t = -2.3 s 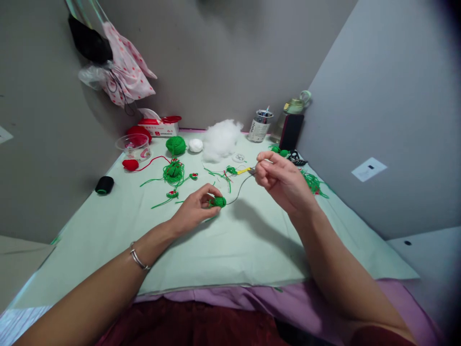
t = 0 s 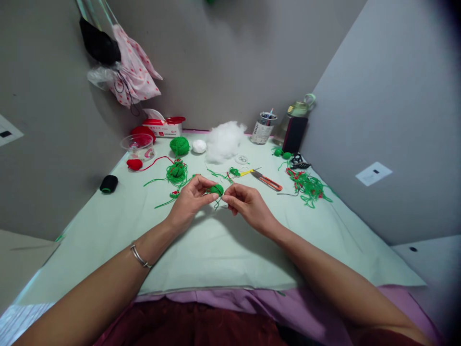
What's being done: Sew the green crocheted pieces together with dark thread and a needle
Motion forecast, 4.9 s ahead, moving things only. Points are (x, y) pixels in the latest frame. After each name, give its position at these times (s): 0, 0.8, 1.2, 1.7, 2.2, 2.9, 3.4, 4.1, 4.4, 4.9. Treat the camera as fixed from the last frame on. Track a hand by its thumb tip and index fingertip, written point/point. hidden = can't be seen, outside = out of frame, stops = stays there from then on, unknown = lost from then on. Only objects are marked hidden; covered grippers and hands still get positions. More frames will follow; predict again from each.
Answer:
small green crocheted ball: (217, 190) (224, 202) (226, 204) (221, 196) (219, 195) (221, 196) (220, 196) (219, 205) (219, 206) (225, 200)
sewing needle: (221, 196) (229, 195) (270, 162) (234, 187) (230, 192) (227, 198) (226, 198) (235, 187) (241, 180) (252, 166)
left hand: (220, 195)/(212, 187) (228, 209)/(226, 198) (228, 210)/(226, 201) (222, 199)/(223, 189) (222, 200)/(222, 189) (223, 204)/(218, 192) (224, 203)/(216, 194) (228, 209)/(220, 205) (227, 209)/(220, 205) (229, 210)/(230, 195)
right hand: (222, 197)/(226, 203) (231, 190)/(233, 194) (265, 159)/(267, 166) (240, 187)/(236, 188) (236, 195)/(232, 200) (231, 197)/(227, 200) (226, 196)/(228, 199) (227, 197)/(226, 204) (244, 180)/(244, 190) (251, 171)/(252, 171)

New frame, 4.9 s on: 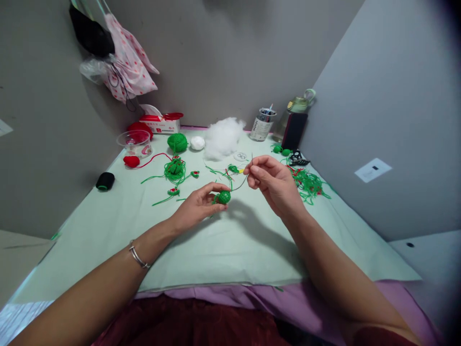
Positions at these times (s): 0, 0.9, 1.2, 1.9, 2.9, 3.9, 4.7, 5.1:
small green crocheted ball: (224, 197) (212, 180) (211, 182) (209, 182) (213, 186) (222, 201) (213, 186) (214, 188)
sewing needle: (251, 161) (219, 190) (217, 192) (217, 190) (218, 194) (235, 181) (223, 194) (219, 197)
left hand: (227, 207)/(229, 192) (218, 186)/(213, 175) (217, 189)/(211, 177) (216, 187)/(207, 178) (219, 190)/(210, 186) (227, 207)/(227, 197) (219, 192)/(212, 183) (221, 194)/(211, 185)
right hand: (251, 167)/(251, 167) (222, 196)/(223, 197) (218, 199)/(219, 200) (220, 195)/(222, 195) (217, 195)/(220, 199) (233, 181)/(235, 185) (224, 190)/(226, 195) (221, 199)/(220, 204)

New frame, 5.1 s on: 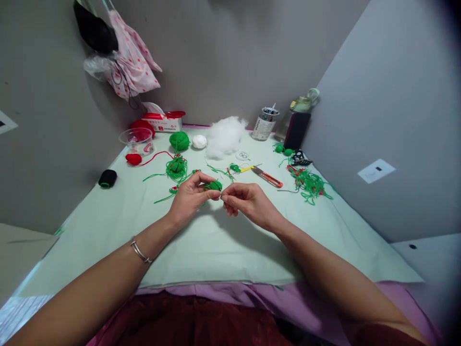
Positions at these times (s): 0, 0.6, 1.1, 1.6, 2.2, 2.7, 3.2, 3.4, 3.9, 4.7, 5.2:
small green crocheted ball: (215, 186) (216, 188) (213, 184) (213, 185) (216, 189) (219, 189) (222, 198) (227, 205) (224, 205) (226, 206) (223, 203)
sewing needle: (220, 195) (221, 194) (221, 193) (222, 194) (221, 196) (223, 195) (226, 193) (243, 177) (231, 187) (244, 176) hidden
left hand: (222, 193)/(212, 184) (223, 195)/(213, 186) (219, 191)/(211, 181) (220, 193)/(213, 183) (223, 196)/(216, 185) (223, 194)/(222, 184) (230, 208)/(228, 199) (232, 212)/(232, 203) (231, 210)/(230, 203) (231, 209)/(230, 204) (228, 200)/(226, 200)
right hand: (222, 198)/(221, 202) (223, 197)/(222, 202) (224, 201)/(225, 204) (224, 202)/(227, 204) (220, 199)/(225, 202) (221, 198)/(228, 195) (228, 190)/(229, 193) (241, 175)/(241, 180) (232, 187)/(234, 192) (243, 175)/(245, 178) (262, 174)/(262, 171)

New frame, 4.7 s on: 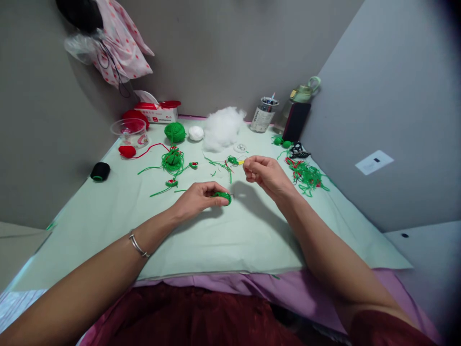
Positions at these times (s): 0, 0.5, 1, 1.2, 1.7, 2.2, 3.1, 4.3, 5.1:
small green crocheted ball: (224, 198) (221, 196) (214, 189) (213, 187) (213, 182) (215, 187) (218, 192) (217, 193) (220, 200)
red-handled thread snips: (263, 166) (261, 166) (264, 162) (261, 158) (235, 180) (228, 185) (250, 190) stops
left hand: (229, 201)/(228, 196) (226, 192)/(224, 192) (219, 181)/(220, 181) (218, 181)/(224, 176) (217, 183)/(221, 168) (220, 191)/(225, 173) (224, 198)/(228, 172) (223, 197)/(222, 168) (225, 208)/(236, 182)
right hand: (242, 167)/(244, 169) (261, 166)/(261, 163) (265, 161)/(260, 163) (258, 156)/(253, 162) (232, 181)/(231, 189) (224, 188)/(224, 194) (226, 177)/(225, 187) (231, 178)/(227, 181) (238, 163)/(238, 167)

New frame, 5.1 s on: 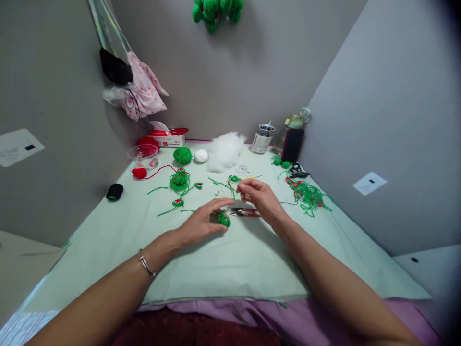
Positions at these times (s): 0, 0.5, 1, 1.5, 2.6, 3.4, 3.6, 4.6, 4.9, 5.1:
small green crocheted ball: (223, 220) (219, 210) stops
sewing needle: (237, 188) (241, 186) (248, 192) (247, 201) stops
black thread spool: (115, 192) (115, 192) (117, 187) (180, 179) (238, 185) (225, 182) (228, 184) (234, 192) (234, 194) (230, 191)
left hand: (228, 229)/(238, 203) (204, 194)/(202, 198) (132, 185)/(127, 184) (184, 175)/(182, 162) (221, 190)/(226, 191) (212, 186)/(212, 194) (215, 188)/(215, 198) (226, 198)/(227, 214) (225, 193)/(226, 211) (221, 190)/(220, 205)
right hand: (239, 185)/(240, 189) (240, 185)/(242, 188) (253, 189)/(249, 190) (244, 182)/(241, 184) (244, 180)/(241, 182) (240, 186)/(239, 184) (229, 198)/(230, 196) (234, 193)/(229, 184) (247, 181)/(244, 186) (249, 179)/(247, 184)

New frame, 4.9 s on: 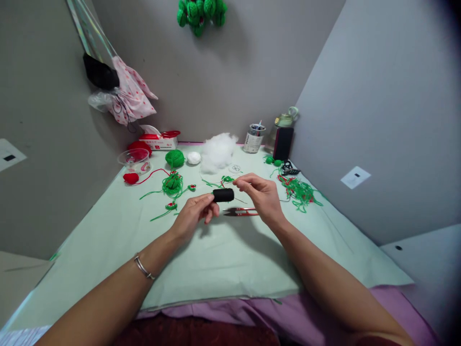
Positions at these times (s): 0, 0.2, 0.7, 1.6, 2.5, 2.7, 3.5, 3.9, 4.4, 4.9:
black thread spool: (223, 195) (219, 192) (216, 190) (130, 232) (90, 200) (173, 213) (224, 202) (230, 211) (235, 218) (292, 192)
left hand: (216, 195)/(218, 212) (211, 191)/(211, 206) (207, 188)/(207, 203) (118, 222)/(107, 251) (81, 197)/(76, 219) (156, 209)/(140, 230) (218, 220)/(222, 206) (204, 223)/(200, 232) (170, 220)/(173, 234) (114, 217)/(117, 207)
right hand: (236, 182)/(234, 186) (239, 179)/(237, 184) (235, 187)/(235, 190) (331, 221)/(333, 221) (256, 218)/(243, 207) (241, 207)/(230, 184) (226, 201)/(233, 197) (240, 195)/(230, 198) (243, 207)/(242, 211) (305, 192)/(305, 193)

